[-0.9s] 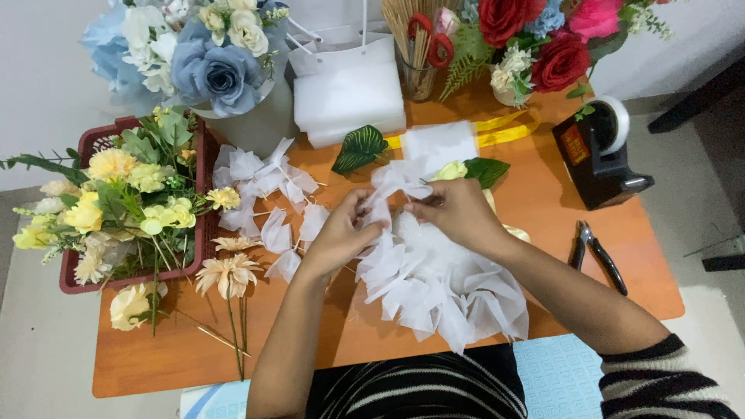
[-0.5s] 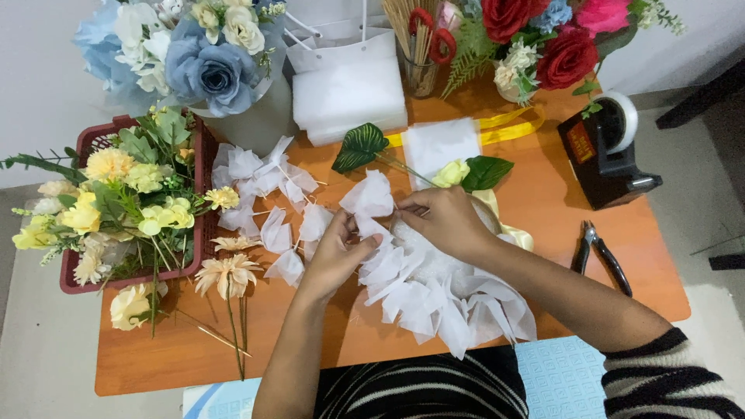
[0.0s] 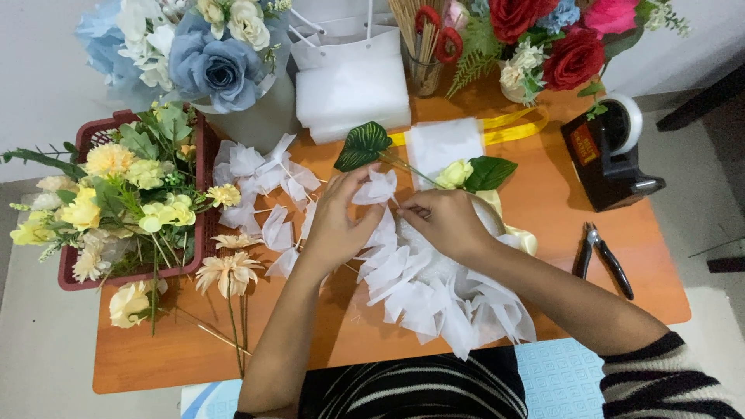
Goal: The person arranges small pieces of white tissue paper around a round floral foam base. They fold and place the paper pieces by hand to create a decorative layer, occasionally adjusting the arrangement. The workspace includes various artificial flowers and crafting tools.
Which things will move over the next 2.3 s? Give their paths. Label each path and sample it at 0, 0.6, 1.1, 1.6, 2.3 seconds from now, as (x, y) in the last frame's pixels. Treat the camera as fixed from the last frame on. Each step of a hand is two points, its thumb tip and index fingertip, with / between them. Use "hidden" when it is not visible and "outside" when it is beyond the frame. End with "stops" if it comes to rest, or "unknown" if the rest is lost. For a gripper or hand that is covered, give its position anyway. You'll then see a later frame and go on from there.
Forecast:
folded white tissue piece on a pick: (376, 189) (380, 193) (381, 196) (386, 207) (391, 211)
left hand: (380, 206)/(378, 169) (383, 208)/(375, 187) (385, 209)/(385, 198) (387, 219)/(391, 215) (395, 219)/(394, 219)

